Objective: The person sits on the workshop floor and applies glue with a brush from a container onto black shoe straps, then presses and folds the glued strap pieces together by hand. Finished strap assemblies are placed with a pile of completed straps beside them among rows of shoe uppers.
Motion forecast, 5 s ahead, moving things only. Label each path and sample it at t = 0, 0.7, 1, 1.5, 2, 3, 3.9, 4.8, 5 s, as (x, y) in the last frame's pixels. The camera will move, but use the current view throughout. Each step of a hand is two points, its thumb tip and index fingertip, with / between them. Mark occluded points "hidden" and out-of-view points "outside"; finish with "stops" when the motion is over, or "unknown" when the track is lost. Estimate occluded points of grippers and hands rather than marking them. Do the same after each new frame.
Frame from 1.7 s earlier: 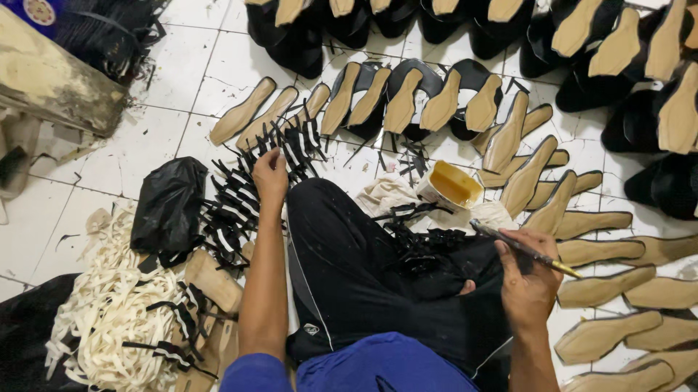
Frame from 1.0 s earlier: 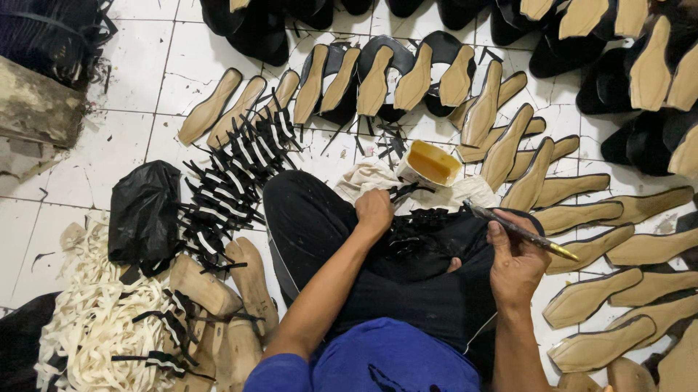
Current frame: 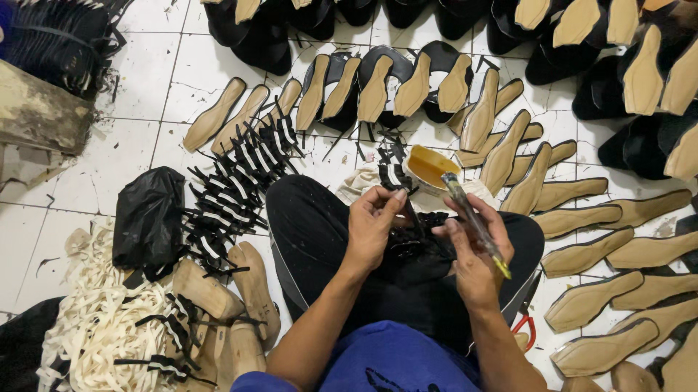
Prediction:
glue brush with yellow-tipped handle: (476, 223) (442, 253) (428, 251) (474, 182) (441, 210) (473, 237) (437, 249) (502, 241) (500, 248)
black shoe strap with white stripe: (393, 174) (373, 178) (376, 177) (424, 216) (432, 255) (376, 177) (351, 170) (212, 231) (212, 238)
left hand: (401, 193)/(403, 200) (382, 179)/(382, 185) (384, 179)/(385, 183) (435, 244)/(431, 237) (419, 262)/(416, 267) (388, 192)/(389, 193) (364, 183)/(367, 187) (212, 237)/(194, 230) (285, 203)/(279, 190)
right hand: (449, 223)/(468, 197) (428, 245)/(428, 230) (425, 248)/(423, 234) (439, 214)/(466, 162) (443, 244)/(432, 183) (447, 227)/(455, 209) (419, 246)/(422, 231) (473, 233)/(480, 223) (474, 240)/(479, 228)

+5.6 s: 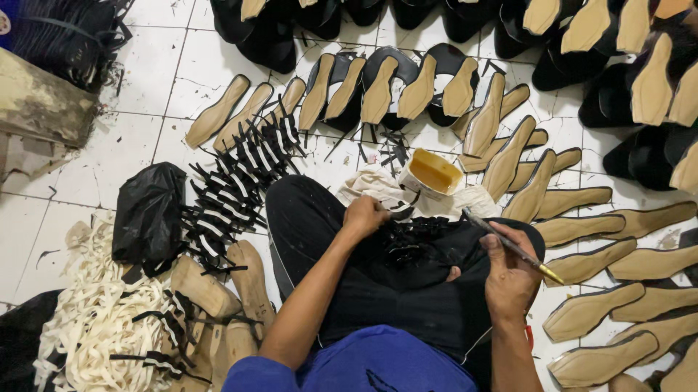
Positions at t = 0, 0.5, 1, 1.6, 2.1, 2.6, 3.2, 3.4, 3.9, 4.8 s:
glue brush with yellow-tipped handle: (513, 246) (470, 167) (459, 168) (481, 229) (448, 238) (484, 204) (443, 250) (482, 253) (478, 251) (484, 254)
black shoe strap with white stripe: (397, 211) (357, 219) (333, 213) (386, 210) (384, 210) (438, 246) (440, 278) (437, 243) (415, 210) (424, 215)
left hand: (389, 215)/(381, 216) (354, 233)/(369, 233) (358, 240)/(362, 230) (397, 216)/(397, 218) (392, 216)/(393, 216) (439, 277)/(437, 266) (425, 284)/(421, 282) (414, 249)/(419, 246) (419, 241)/(416, 230) (421, 249)/(428, 244)
right hand: (490, 236)/(493, 227) (456, 175)/(459, 168) (449, 180)/(455, 173) (460, 234)/(462, 225) (445, 254)/(441, 242) (449, 242)/(467, 184) (450, 271)/(433, 220) (459, 251)/(483, 222) (433, 266)/(481, 223) (442, 272)/(486, 227)

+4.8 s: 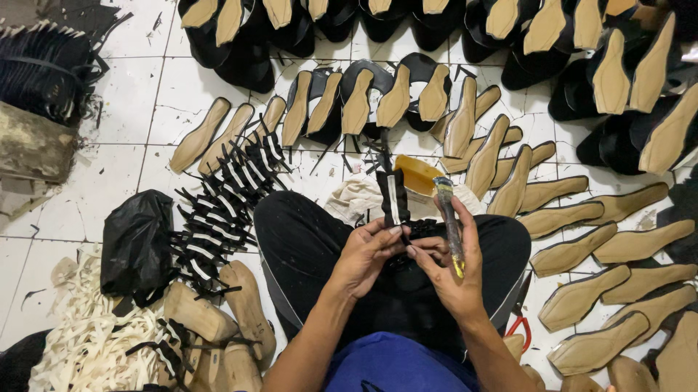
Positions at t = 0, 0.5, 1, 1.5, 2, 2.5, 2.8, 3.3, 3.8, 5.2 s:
glue brush with yellow-tipped handle: (452, 226) (453, 230) (445, 259) (421, 259) (456, 244) (469, 245) (487, 247) (508, 254) (477, 219) (429, 274)
black shoe strap with white stripe: (393, 196) (378, 192) (372, 176) (364, 177) (210, 172) (221, 169) (230, 176) (230, 176) hidden hidden
black shoe strap with white stripe: hidden hidden hidden hidden hidden hidden hidden (419, 223) (440, 242) (361, 182)
left hand: (393, 230)/(400, 225) (388, 214)/(391, 220) (385, 204)/(388, 208) (377, 202)/(378, 205) (228, 186)/(233, 191) (228, 168)/(220, 159) (367, 194)/(369, 182) (411, 226)/(407, 218) (421, 251)/(434, 260) (375, 209)/(379, 218)
right hand: (413, 249)/(451, 200) (420, 248)/(452, 205) (424, 251)/(424, 231) (420, 255)/(409, 236) (435, 247)/(434, 234) (445, 242)/(449, 228) (460, 241)/(465, 228) (481, 243)/(488, 231) (455, 241)/(459, 201) (419, 268)/(414, 253)

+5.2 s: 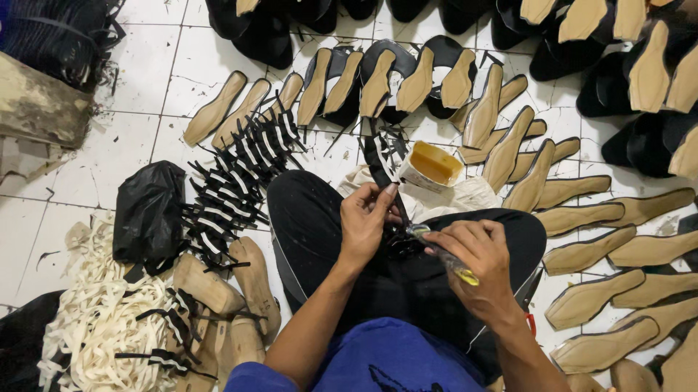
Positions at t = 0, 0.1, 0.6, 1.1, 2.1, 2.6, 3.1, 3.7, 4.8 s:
glue brush with yellow-tipped handle: (445, 255) (458, 259) (492, 191) (427, 227) (471, 245) (459, 249) (452, 239) (493, 238) (478, 186)
black shoe strap with white stripe: (380, 159) (378, 160) (431, 198) (424, 252) (378, 166) (361, 166) (297, 155) (224, 189) hidden
left hand: (392, 187)/(395, 197) (392, 189)/(394, 197) (428, 230)/(429, 233) (421, 265)/(411, 258) (397, 194)/(394, 204) (379, 185)/(377, 195) (315, 175)/(316, 180) (232, 193)/(215, 184) (394, 221)/(397, 215)
right hand: (434, 249)/(431, 233) (440, 248)/(437, 234) (461, 208)/(482, 170) (441, 253)/(423, 197) (447, 234)/(453, 216) (431, 243)/(435, 228) (431, 242)/(432, 228) (468, 235)/(470, 223) (459, 184)/(466, 177)

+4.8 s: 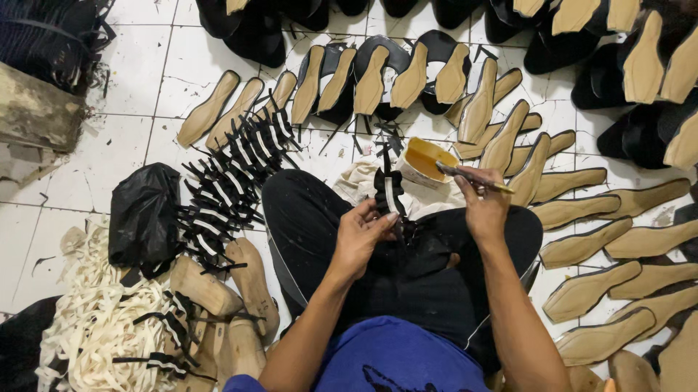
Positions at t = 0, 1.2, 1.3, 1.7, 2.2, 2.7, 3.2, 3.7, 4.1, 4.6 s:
glue brush with yellow-tipped handle: (474, 179) (462, 205) (451, 205) (444, 223) (475, 191) (421, 225) (464, 247) (453, 240) (440, 236) (480, 231)
black shoe strap with white stripe: (389, 194) (383, 169) (385, 168) (370, 165) (424, 229) (422, 253) (390, 194) (387, 177) (364, 170) (249, 171)
left hand: (391, 216)/(394, 209) (388, 186)/(389, 188) (389, 188)/(389, 191) (376, 185)/(379, 188) (416, 232)/(420, 225) (427, 265)/(413, 256) (392, 207)/(394, 208) (388, 188)/(388, 191) (372, 182)/(375, 184) (262, 182)/(263, 180)
right hand: (456, 177)/(462, 169) (443, 210)/(443, 200) (435, 212)/(433, 201) (435, 236)/(435, 225) (442, 229)/(456, 169) (441, 249)/(414, 200) (441, 231)/(452, 212) (434, 233)/(434, 219) (432, 239)/(429, 225) (452, 231)/(455, 216)

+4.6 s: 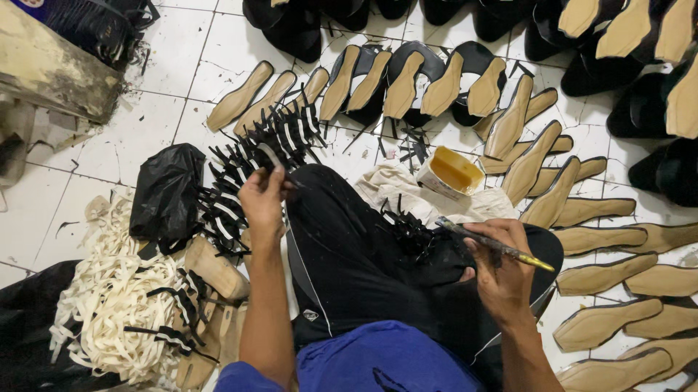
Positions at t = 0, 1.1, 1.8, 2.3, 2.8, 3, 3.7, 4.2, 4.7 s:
glue brush with yellow-tipped handle: (495, 244) (540, 255) (560, 255) (555, 256) (553, 221) (550, 216) (490, 273) (446, 264) (507, 211)
black shoe strap with white stripe: hidden hidden (419, 237) (424, 222) (465, 252) (465, 249) (412, 174) (394, 166) (452, 238)
left hand: (280, 171)/(281, 169) (416, 223)/(420, 220) (412, 232)/(424, 216) (423, 219)/(432, 217) (435, 237)/(453, 248) (450, 267)/(451, 270) (417, 200)/(415, 207) (404, 192)/(403, 203) (442, 259)/(442, 251)
right hand: (466, 240)/(471, 226) (509, 245)/(514, 236) (525, 241)/(528, 231) (528, 242)/(536, 228) (479, 235)/(556, 193) (475, 230)/(557, 186) (464, 258)/(471, 244) (438, 261)/(440, 245) (464, 236)/(495, 186)

